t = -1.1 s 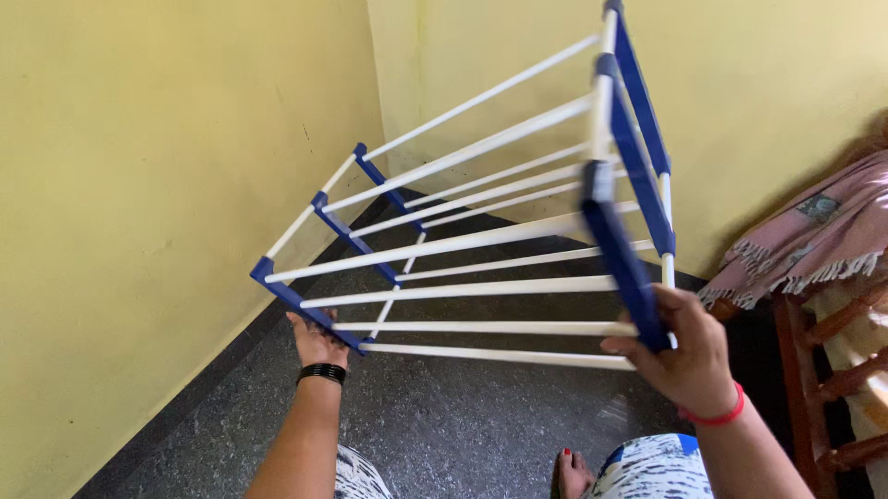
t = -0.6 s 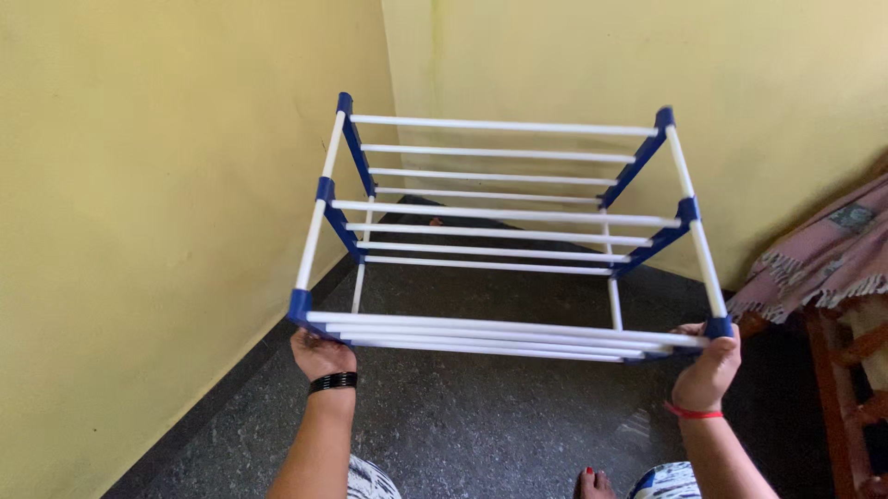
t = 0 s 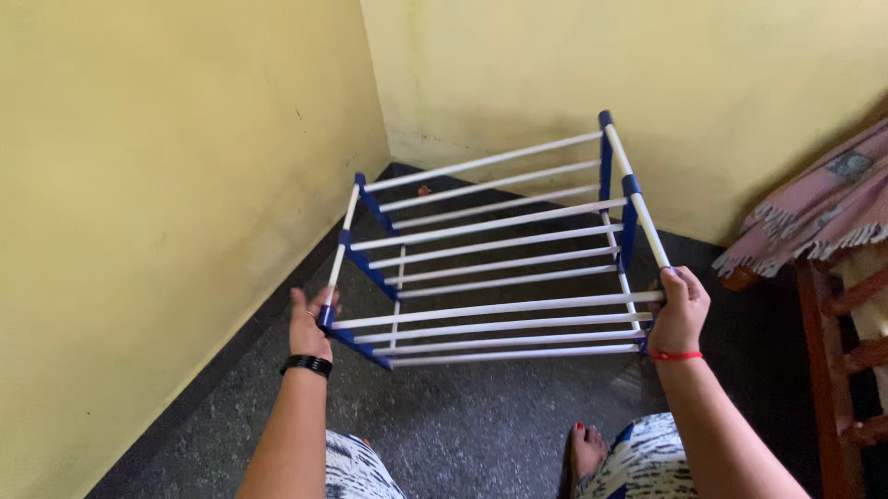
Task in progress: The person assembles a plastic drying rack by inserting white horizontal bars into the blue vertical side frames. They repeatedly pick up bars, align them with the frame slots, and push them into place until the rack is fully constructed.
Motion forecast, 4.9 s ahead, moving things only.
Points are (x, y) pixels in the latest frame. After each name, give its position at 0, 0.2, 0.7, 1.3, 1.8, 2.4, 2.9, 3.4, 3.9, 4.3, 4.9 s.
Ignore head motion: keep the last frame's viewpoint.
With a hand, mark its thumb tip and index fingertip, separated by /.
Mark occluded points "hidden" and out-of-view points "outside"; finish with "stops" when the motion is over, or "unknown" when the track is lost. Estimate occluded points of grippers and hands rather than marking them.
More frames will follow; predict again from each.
blue and white plastic rack: (493, 256) (493, 282) (490, 336) (487, 305) (487, 299) (493, 345) (491, 327) (480, 324) (485, 322) (483, 325) (501, 230)
left hand: (299, 295)/(326, 290) (328, 299)/(327, 291) (343, 297)/(351, 293) (366, 327)/(362, 329) (372, 337)/(359, 339) (368, 317)/(364, 300) (368, 343)/(365, 326) (365, 396)/(359, 400) (341, 293)/(355, 307) (325, 288)/(345, 295) (354, 337)/(363, 304)
right hand: (670, 271)/(661, 287) (666, 271)/(658, 281) (628, 270)/(620, 269) (604, 279)/(605, 291) (616, 331)/(617, 330) (614, 288)/(614, 260) (609, 308)/(615, 286) (613, 366)/(609, 371) (633, 271)/(608, 285) (631, 264)/(599, 272) (651, 262)/(639, 265)

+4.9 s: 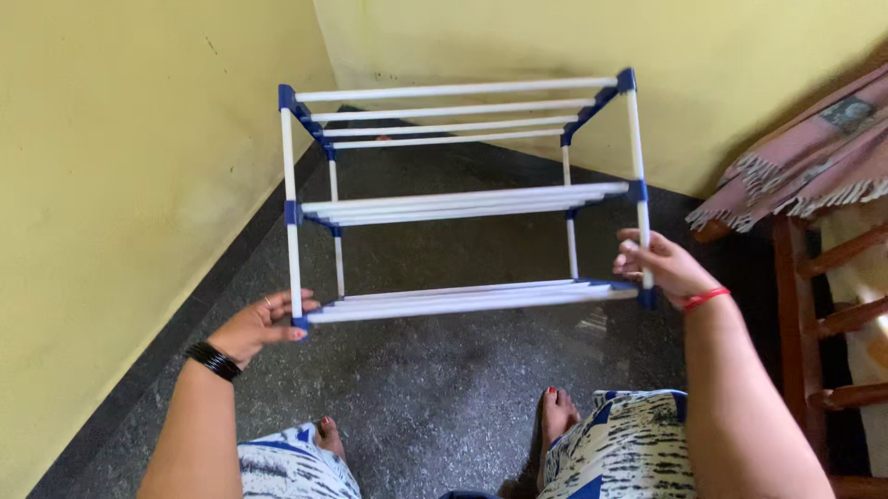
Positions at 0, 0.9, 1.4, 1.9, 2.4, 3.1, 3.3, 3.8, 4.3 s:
blue and white plastic rack: (465, 205) (459, 200) (440, 243) (431, 264) (449, 304) stops
left hand: (298, 333)/(309, 293) (290, 290)/(282, 255) (282, 288)/(286, 285) (249, 270)/(275, 263) (299, 285)/(318, 303) (300, 280)/(299, 292) (308, 292)/(298, 303) (312, 372)/(271, 344) outside/(235, 463)
right hand: (635, 238)/(621, 240) (654, 218)/(639, 232) (606, 233)/(596, 240) (622, 229)/(591, 234) (581, 256)/(578, 262) (572, 252)/(572, 259) (578, 266)/(583, 284) (597, 318)/(612, 312) (679, 454)/(714, 413)

